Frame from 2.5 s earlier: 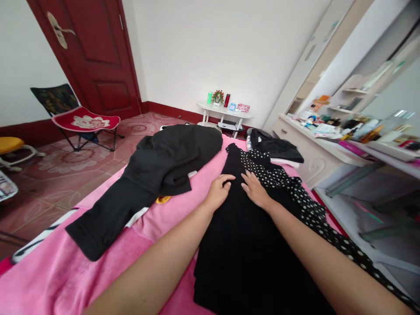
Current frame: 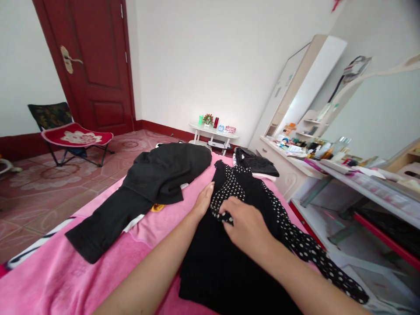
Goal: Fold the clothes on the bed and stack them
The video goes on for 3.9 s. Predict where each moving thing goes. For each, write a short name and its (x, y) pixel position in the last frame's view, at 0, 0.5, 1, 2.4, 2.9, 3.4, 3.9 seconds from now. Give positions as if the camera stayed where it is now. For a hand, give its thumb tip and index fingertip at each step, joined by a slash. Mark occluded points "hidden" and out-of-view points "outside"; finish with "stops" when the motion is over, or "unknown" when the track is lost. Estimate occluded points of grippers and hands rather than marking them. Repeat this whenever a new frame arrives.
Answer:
black top with polka-dot sleeves: (240, 232) (241, 226) (233, 214) (245, 230) (246, 231) (246, 232) (233, 220)
left hand: (211, 185)/(215, 182) (220, 197)/(223, 192) (219, 199)/(225, 191) (219, 198)/(225, 196) (218, 197)/(224, 186) (225, 180)/(228, 178) (218, 166)/(222, 163)
right hand: (226, 222)/(221, 213) (236, 187)/(235, 184) (230, 171)/(231, 172) (282, 153)/(281, 150) (289, 245)/(290, 234) (298, 255)/(315, 265) (244, 217)/(239, 214)

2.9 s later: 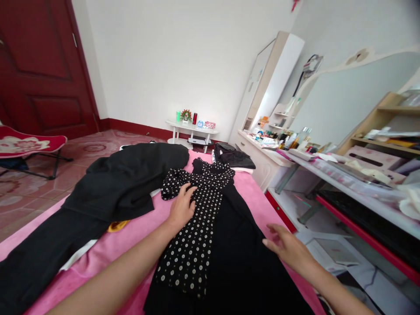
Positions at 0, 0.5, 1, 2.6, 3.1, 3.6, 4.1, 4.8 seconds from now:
black top with polka-dot sleeves: (223, 232) (223, 233) (208, 224) (205, 232) (203, 221) (207, 219) (212, 213) (201, 219)
left hand: (193, 200)/(199, 187) (201, 179)/(204, 177) (192, 166)/(196, 162) (208, 194)/(208, 193) (209, 187)/(207, 192) (221, 169)/(221, 167) (220, 163)/(218, 162) (183, 176)/(174, 170)
right hand: (265, 238)/(265, 226) (272, 248)/(286, 255) (217, 221)/(213, 218) (252, 265)/(262, 272) (224, 198)/(222, 199) stops

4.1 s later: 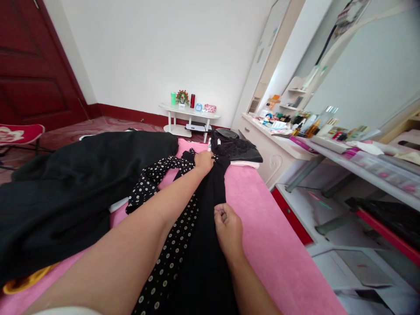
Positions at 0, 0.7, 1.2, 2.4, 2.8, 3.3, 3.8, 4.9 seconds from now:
black top with polka-dot sleeves: (200, 232) (182, 244) (178, 255) (170, 307) (188, 256) (195, 235) (200, 225) (196, 260)
left hand: (214, 158)/(213, 156) (158, 179)/(148, 169) (130, 157)/(140, 148) unknown
right hand: (218, 211)/(215, 212) (215, 212)/(214, 209) (216, 214)/(214, 211) (217, 215)/(214, 212) (218, 212)/(216, 221) (213, 201)/(213, 214) (212, 159)/(216, 164) (212, 206)/(214, 190)

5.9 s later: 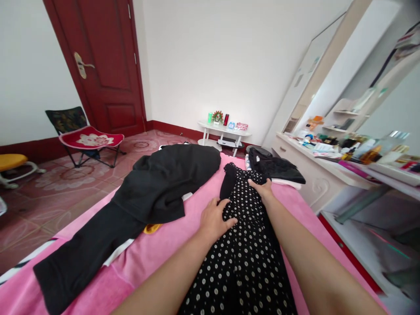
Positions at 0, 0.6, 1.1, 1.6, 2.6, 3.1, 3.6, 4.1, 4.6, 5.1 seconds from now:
black top with polka-dot sleeves: (243, 236) (237, 228) (240, 247) (241, 248) (256, 228) (239, 213) (235, 220) (237, 213) (236, 218) (247, 173)
left hand: (235, 220)/(230, 201) (221, 208)/(221, 199) (231, 218)/(234, 202) (214, 253)/(226, 237) (228, 200)/(224, 204) (219, 200)/(215, 186) (233, 190)/(235, 180) (228, 170)/(227, 169) (226, 180)/(219, 175) (238, 150)/(232, 135)
right hand: (248, 180)/(260, 172) (239, 179)/(241, 176) (252, 216)/(253, 203) (288, 285)/(269, 258) (289, 220)/(276, 215) (264, 209)/(266, 209) (253, 207)/(253, 202) (261, 186)/(260, 187) (249, 191)/(258, 188) (274, 164)/(285, 156)

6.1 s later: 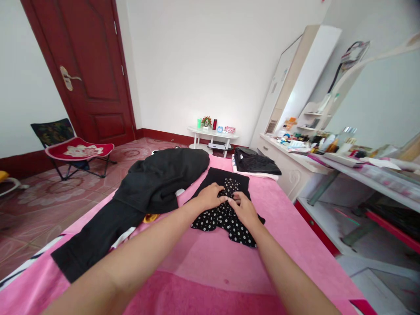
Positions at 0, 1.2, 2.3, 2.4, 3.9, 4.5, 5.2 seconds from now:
black top with polka-dot sleeves: (226, 208) (226, 205) (231, 199) (232, 200) (240, 213) (239, 212) (251, 175)
left hand: (225, 196)/(225, 189) (217, 187)/(218, 191) (219, 191)/(220, 185) (219, 191)/(220, 185) unknown
right hand: (234, 197)/(234, 194) (248, 200)/(247, 203) (208, 208)/(210, 189) (206, 210)/(210, 190) (229, 207)/(237, 188) (238, 206)/(243, 189) unknown

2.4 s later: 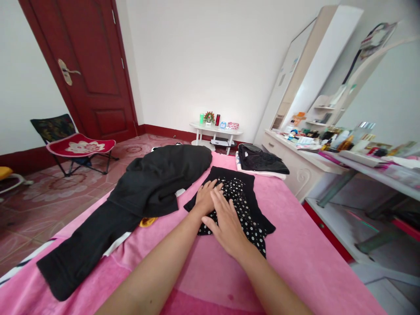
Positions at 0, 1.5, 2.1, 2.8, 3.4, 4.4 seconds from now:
black top with polka-dot sleeves: (238, 204) (245, 218) (245, 217) (257, 174) (263, 154) (263, 154)
right hand: (208, 216)/(212, 192) (234, 211)/(242, 189) (243, 210)/(249, 191) unknown

